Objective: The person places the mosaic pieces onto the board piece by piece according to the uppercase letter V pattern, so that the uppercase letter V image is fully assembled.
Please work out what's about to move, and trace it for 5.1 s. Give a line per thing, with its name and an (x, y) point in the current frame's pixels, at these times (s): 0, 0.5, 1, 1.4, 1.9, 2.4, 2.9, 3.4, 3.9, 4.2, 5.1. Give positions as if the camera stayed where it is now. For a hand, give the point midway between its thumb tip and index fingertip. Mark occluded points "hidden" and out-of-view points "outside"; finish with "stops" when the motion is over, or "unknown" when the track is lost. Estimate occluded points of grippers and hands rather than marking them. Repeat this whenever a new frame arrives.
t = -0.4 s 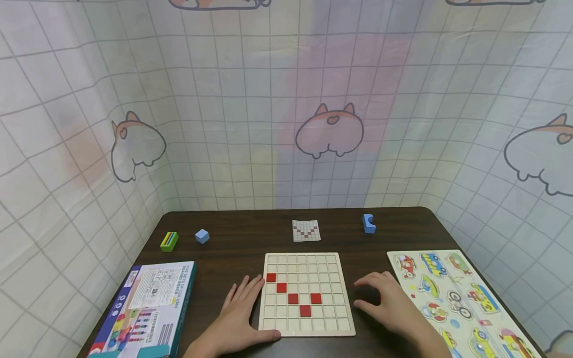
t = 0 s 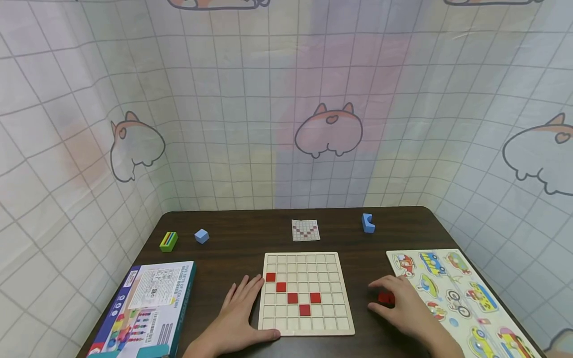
red square mosaic tile: (383, 297) (383, 297) (384, 298) (382, 298) (372, 298) (354, 294) (339, 289) (329, 285) stops
right hand: (363, 290) (374, 294) (373, 295) (371, 294) (363, 293) (346, 289) (333, 287) (323, 282) (320, 283) (319, 283) (333, 284)

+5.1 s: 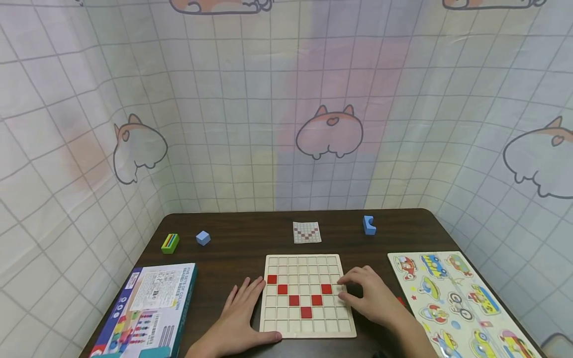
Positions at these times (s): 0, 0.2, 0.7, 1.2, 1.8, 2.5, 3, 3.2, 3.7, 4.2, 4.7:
red square mosaic tile: (400, 301) (400, 301) (400, 301) (400, 301) (399, 302) (387, 306) (373, 297) (369, 295) (356, 288) (342, 280) (334, 279)
right hand: (335, 286) (343, 287) (362, 292) (378, 299) (388, 299) (377, 301) (364, 294) (360, 291) (348, 282) (336, 276) (330, 274)

